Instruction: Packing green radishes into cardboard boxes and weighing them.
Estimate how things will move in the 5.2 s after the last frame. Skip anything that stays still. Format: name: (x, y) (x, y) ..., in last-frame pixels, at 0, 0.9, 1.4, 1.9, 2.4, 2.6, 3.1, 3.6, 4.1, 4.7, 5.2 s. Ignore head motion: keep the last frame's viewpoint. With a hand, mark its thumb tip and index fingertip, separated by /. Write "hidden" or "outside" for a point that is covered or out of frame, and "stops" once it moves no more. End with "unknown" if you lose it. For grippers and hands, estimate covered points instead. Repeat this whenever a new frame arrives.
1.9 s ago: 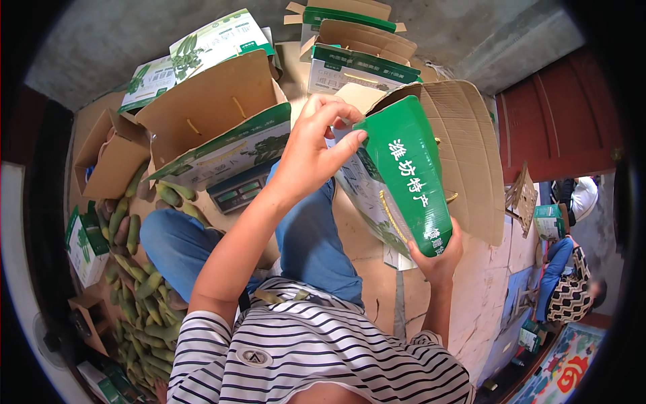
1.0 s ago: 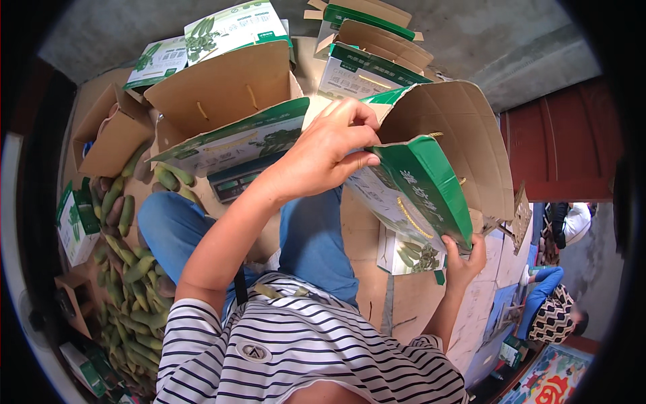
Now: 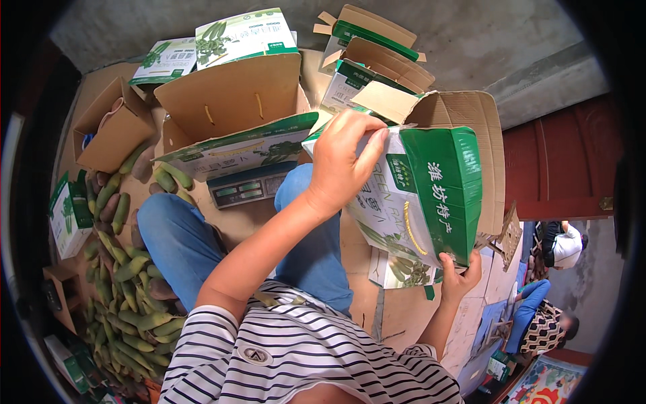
green and white radish gift box: (419, 187) (443, 193) (482, 200) (467, 196) (462, 193) (474, 198) (436, 216) (424, 199) (452, 159) (383, 132) (376, 123)
left hand: (383, 135)/(382, 128) (389, 144)/(384, 125) (344, 100)/(345, 102) (344, 86)/(345, 93) (341, 81)/(341, 92) (343, 103)/(343, 105) (286, 156)/(291, 150) (327, 142)/(329, 115) (319, 208)/(324, 194) (324, 213)/(333, 198) (320, 220)/(329, 202)
right hand: (444, 253)/(458, 252) (439, 248)/(458, 244) (476, 229)/(477, 213) (456, 227)/(457, 233) (467, 219)/(460, 223) (464, 227)/(459, 229) (408, 297)/(411, 290) (431, 273)/(434, 270) (465, 225)/(465, 223) (408, 178)/(416, 171) (382, 160)/(392, 170)

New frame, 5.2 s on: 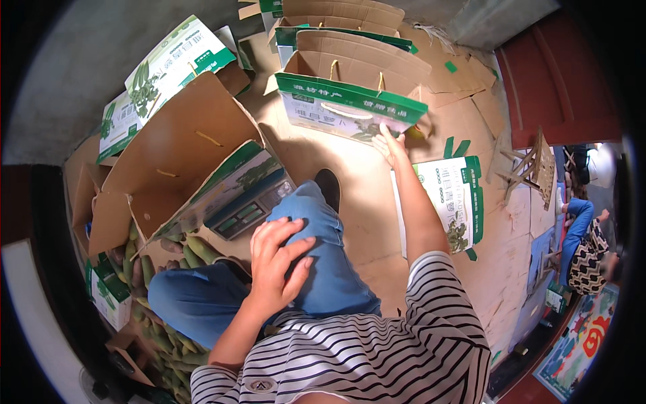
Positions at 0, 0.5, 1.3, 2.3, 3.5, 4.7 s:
green and white radish gift box: (351, 93) (205, 142) stops
green and white radish gift box: (444, 205) (444, 205) (427, 194) (429, 224) (414, 214) (353, 102)
left hand: (309, 261)/(310, 242) (298, 258)/(294, 237) (300, 245)/(301, 225) (298, 242)/(300, 224) (274, 243)/(276, 223) (319, 256)/(319, 233)
right hand: (379, 125)/(396, 130) (374, 122)/(379, 121) (453, 241)/(458, 241) (425, 256)/(424, 248) (387, 269)/(392, 246) (380, 113)/(359, 99)

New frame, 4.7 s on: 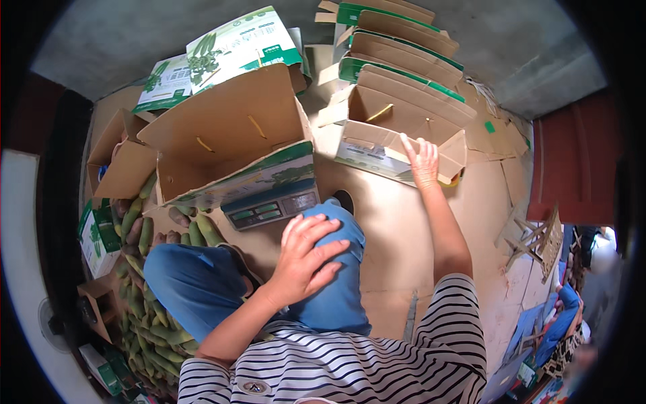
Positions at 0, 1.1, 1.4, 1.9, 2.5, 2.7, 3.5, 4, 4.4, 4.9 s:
green and white radish gift box: (399, 136) outside outside (209, 37) (217, 42) stops
open green and white radish gift box: (230, 141) (225, 144) (230, 141) (223, 142) (225, 142) (229, 140) (238, 145) (225, 152) (210, 158) (210, 162)
left hand: (336, 267)/(344, 245) (241, 191)/(229, 160) (223, 194)/(219, 178) (223, 195)/(220, 185) (159, 168)/(156, 172) (164, 148)/(162, 156) (175, 145)/(177, 153) (158, 182)/(153, 179) (224, 313)/(218, 314) (200, 302)/(186, 304)
right hand: (418, 154)/(403, 135) (487, 37)/(517, 4) outside (244, 34)/(248, 38) (245, 190)/(253, 169) (245, 195)/(252, 173) (254, 212)/(251, 175) (278, 194)/(253, 173) (259, 183)/(237, 174) (261, 190)/(238, 182)

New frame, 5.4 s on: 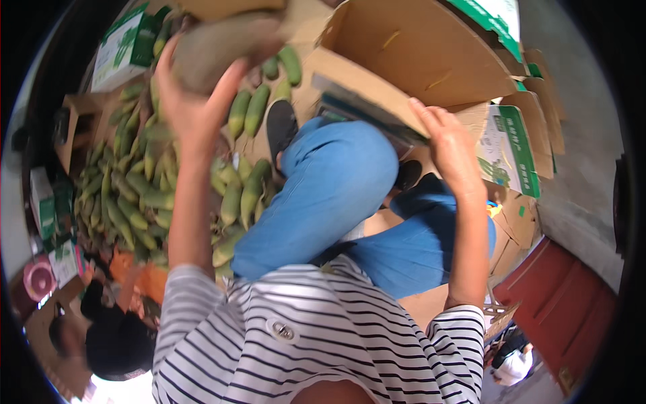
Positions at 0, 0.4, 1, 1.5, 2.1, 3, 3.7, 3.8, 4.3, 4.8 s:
open green and white radish gift box: (409, 71) (440, 71) (402, 80) (392, 71) (397, 57) (415, 73) stops
large purple-brown radish: (224, 50) (403, 40) (363, 66) hidden hidden hidden hidden hidden hidden hidden
scrap of clear tape: hidden hidden hidden (221, 177) (231, 155) (371, 191) (370, 197) (371, 199) (382, 219) (389, 228)
left hand: (244, 67)/(187, 45) (415, 48)/(376, 4) (364, 23)/outside (223, 176)/(214, 164) (236, 148)/(235, 147) (380, 226)/(355, 151) (353, 186)/(358, 182) (352, 182)/(359, 181) (369, 203)/(381, 197) (383, 216)/(394, 200)
right hand: (438, 132)/(419, 103) (425, 125)/(436, 103) (433, 122)/(412, 92) (441, 128)/(420, 98) (433, 126)/(425, 89) (394, 201)/(394, 201) (402, 197)/(387, 203) (402, 198)/(386, 201) (394, 232)/(389, 210) (398, 236)/(401, 233)

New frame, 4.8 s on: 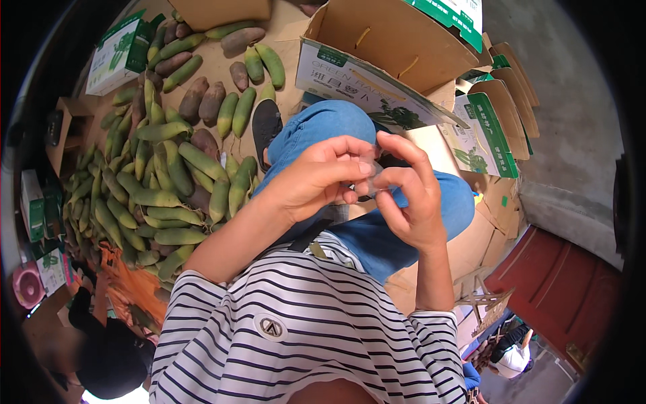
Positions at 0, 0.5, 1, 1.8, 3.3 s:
scrap of clear tape: (371, 180) (403, 189) (385, 161) (380, 173) (379, 217)
left hand: (365, 163)/(374, 155) (388, 195)/(396, 172) (370, 157)/(369, 157) (384, 183)/(386, 165) (368, 210)/(367, 201)
right hand: (381, 187)/(383, 177) (411, 183)/(417, 176) (432, 176)/(432, 164) (395, 187)/(396, 162) (399, 228)/(405, 222)

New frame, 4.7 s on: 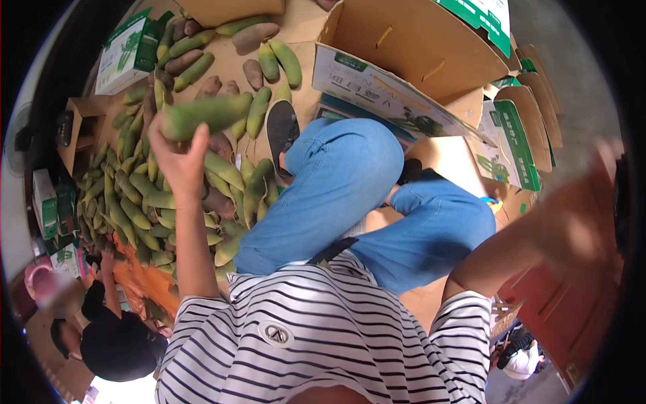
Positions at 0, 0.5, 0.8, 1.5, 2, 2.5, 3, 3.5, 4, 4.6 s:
open green and white radish gift box: (409, 71) (397, 74) (383, 69) (400, 70) (377, 71) (373, 77) (381, 63) (395, 67) (378, 77) (378, 74)
long green radish: (256, 190) (256, 190) (255, 190) (331, 6) hidden hidden hidden hidden hidden hidden
curved green radish: (158, 197) (158, 197) (158, 197) (158, 197) (158, 197) (165, 205) (175, 160) (375, 54) hidden hidden
green radish: hidden hidden (182, 220) (182, 220) (182, 220) (182, 220) (182, 220) (182, 220) (186, 219) (187, 161)
left hand: (203, 126)/(171, 111) (318, 37)/(306, 24) (263, 205)/(245, 195) (344, 45)/(330, 6) (246, 151)/(239, 141) (201, 199)/(206, 210) (179, 172)/(190, 184) (316, 40)/(301, 53) (201, 222)/(198, 230) (208, 176)/(217, 179)

